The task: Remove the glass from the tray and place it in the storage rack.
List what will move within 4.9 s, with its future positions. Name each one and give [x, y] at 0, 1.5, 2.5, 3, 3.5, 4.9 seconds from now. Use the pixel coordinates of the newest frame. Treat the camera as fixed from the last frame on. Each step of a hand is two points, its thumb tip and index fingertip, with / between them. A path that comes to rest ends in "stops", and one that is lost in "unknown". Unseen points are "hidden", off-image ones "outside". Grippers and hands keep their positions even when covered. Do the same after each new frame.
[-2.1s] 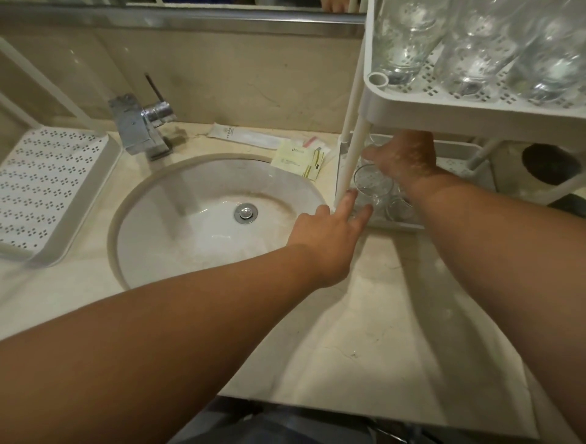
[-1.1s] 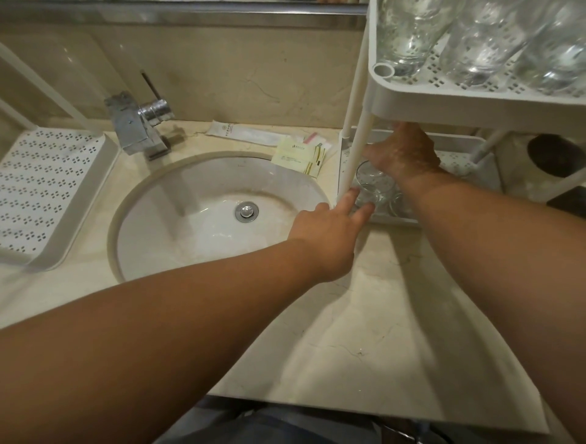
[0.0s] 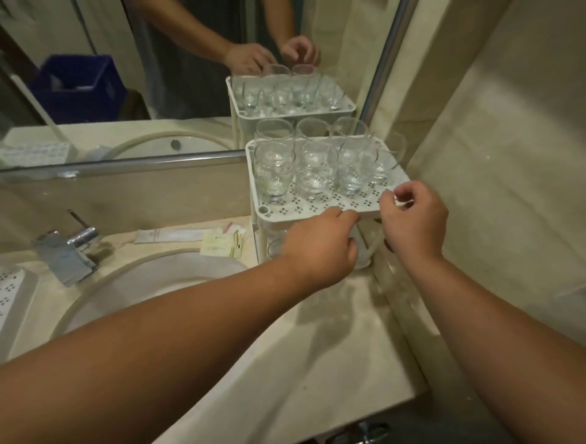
clear drinking glass: [385, 161] [409, 142] [346, 267] [339, 245] [324, 230] [307, 229]
left hand: [353, 234]/[357, 212] [367, 190]/[373, 162] [317, 288]/[323, 257] [320, 274]/[318, 243] [302, 266]/[299, 239] [290, 273]/[278, 246]
right hand: [389, 193]/[393, 196] [383, 153]/[423, 115] [325, 271]/[363, 253] [324, 242]/[357, 234] [312, 224]/[338, 215] [292, 226]/[322, 211]

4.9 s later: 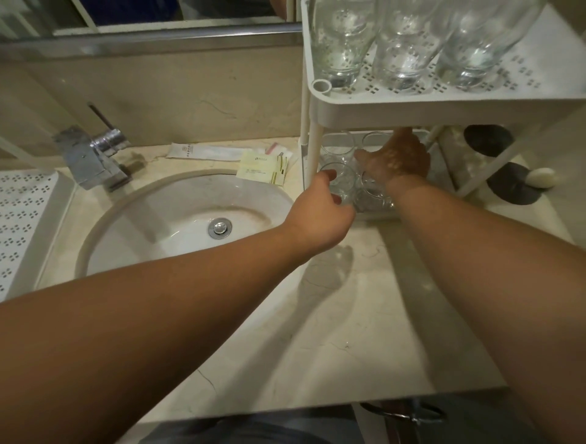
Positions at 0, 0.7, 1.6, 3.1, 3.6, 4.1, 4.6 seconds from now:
clear drinking glass: [485, 38] [485, 38] [484, 44] [446, 191] [433, 162] [432, 149] [418, 148]
left hand: [347, 205]/[334, 169] [406, 70]/[443, 16] outside [408, 223]/[415, 183] [387, 214]/[393, 175] [386, 208]/[390, 170] [379, 199]/[383, 168]
right hand: [355, 148]/[399, 132] [458, 22]/outside [454, 30]/outside [420, 194]/[480, 170] [409, 163]/[457, 135] [411, 131]/[453, 112] [393, 153]/[423, 136]

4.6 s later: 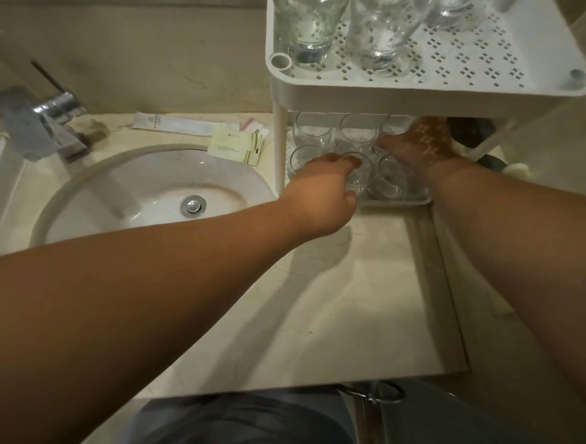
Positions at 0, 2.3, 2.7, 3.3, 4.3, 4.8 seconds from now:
clear drinking glass: [312, 130] hidden [300, 126] [303, 121] stops
left hand: [348, 188]/[356, 154] [271, 174]/[265, 162] [268, 174]/[269, 150] stops

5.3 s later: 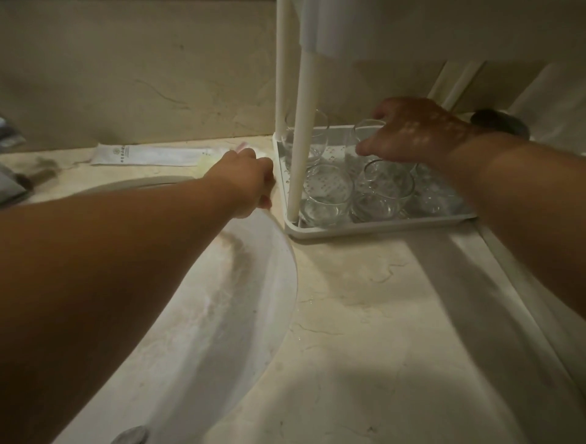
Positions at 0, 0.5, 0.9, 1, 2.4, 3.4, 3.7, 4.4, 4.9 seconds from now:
clear drinking glass: [369, 143] [357, 137] [352, 135] [351, 134] [354, 126] stops
clear drinking glass: [327, 195] [327, 195] [327, 195] [327, 195] [327, 195] [327, 195] [324, 189] [323, 175] [320, 175]
clear drinking glass: [382, 190] [382, 190] [382, 190] [382, 190] [369, 180] hidden hidden hidden [364, 169]
right hand: [350, 147]/[367, 119] [341, 132]/[368, 89] [335, 125]/[359, 93] [333, 125]/[360, 95] [356, 186]/[357, 139] [324, 223]/[308, 146] [318, 205]/[308, 137] [315, 186]/[314, 121] [359, 117]/[345, 114]

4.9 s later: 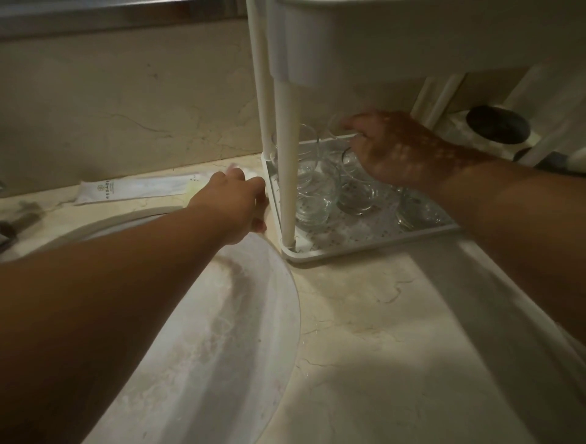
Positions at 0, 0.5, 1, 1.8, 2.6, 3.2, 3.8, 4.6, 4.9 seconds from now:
clear drinking glass: hidden hidden hidden [414, 155] [387, 138] stops
clear drinking glass: [420, 209] [420, 209] [420, 209] [420, 209] [420, 209] [420, 209] [421, 191] [407, 177] [405, 174]
left hand: [263, 225]/[261, 193] [264, 225]/[259, 194] [264, 225]/[259, 195] [266, 227]/[261, 205] [266, 227]/[263, 206] [266, 226]/[262, 206] [264, 225]/[261, 202] [264, 224]/[262, 197] [264, 223]/[262, 197]
right hand: [349, 130]/[335, 127] [358, 137]/[361, 150] [367, 139]/[357, 133] [413, 149]/[429, 111] [371, 138]/[401, 107] [395, 149]/[411, 109] [401, 194]/[416, 134] [380, 184]/[401, 124] [377, 185]/[394, 126]

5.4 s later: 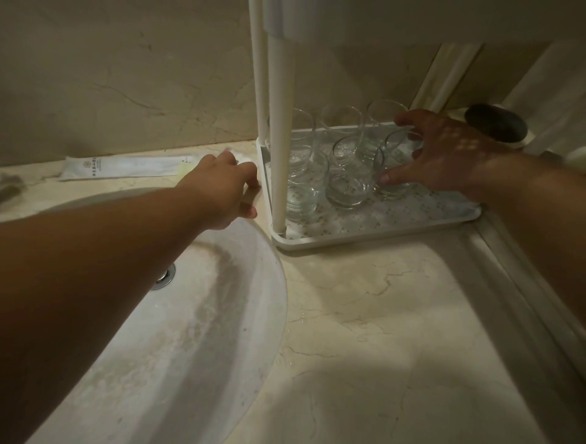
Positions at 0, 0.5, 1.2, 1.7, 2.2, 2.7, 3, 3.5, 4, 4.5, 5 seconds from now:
left hand: [256, 210]/[255, 183] [257, 211]/[254, 183] [258, 187]/[254, 176] [237, 188]/[240, 147] [129, 116]/outside unknown
right hand: [371, 182]/[390, 117] [373, 183]/[393, 110] [364, 204]/[385, 133] [346, 200]/[379, 123] unknown

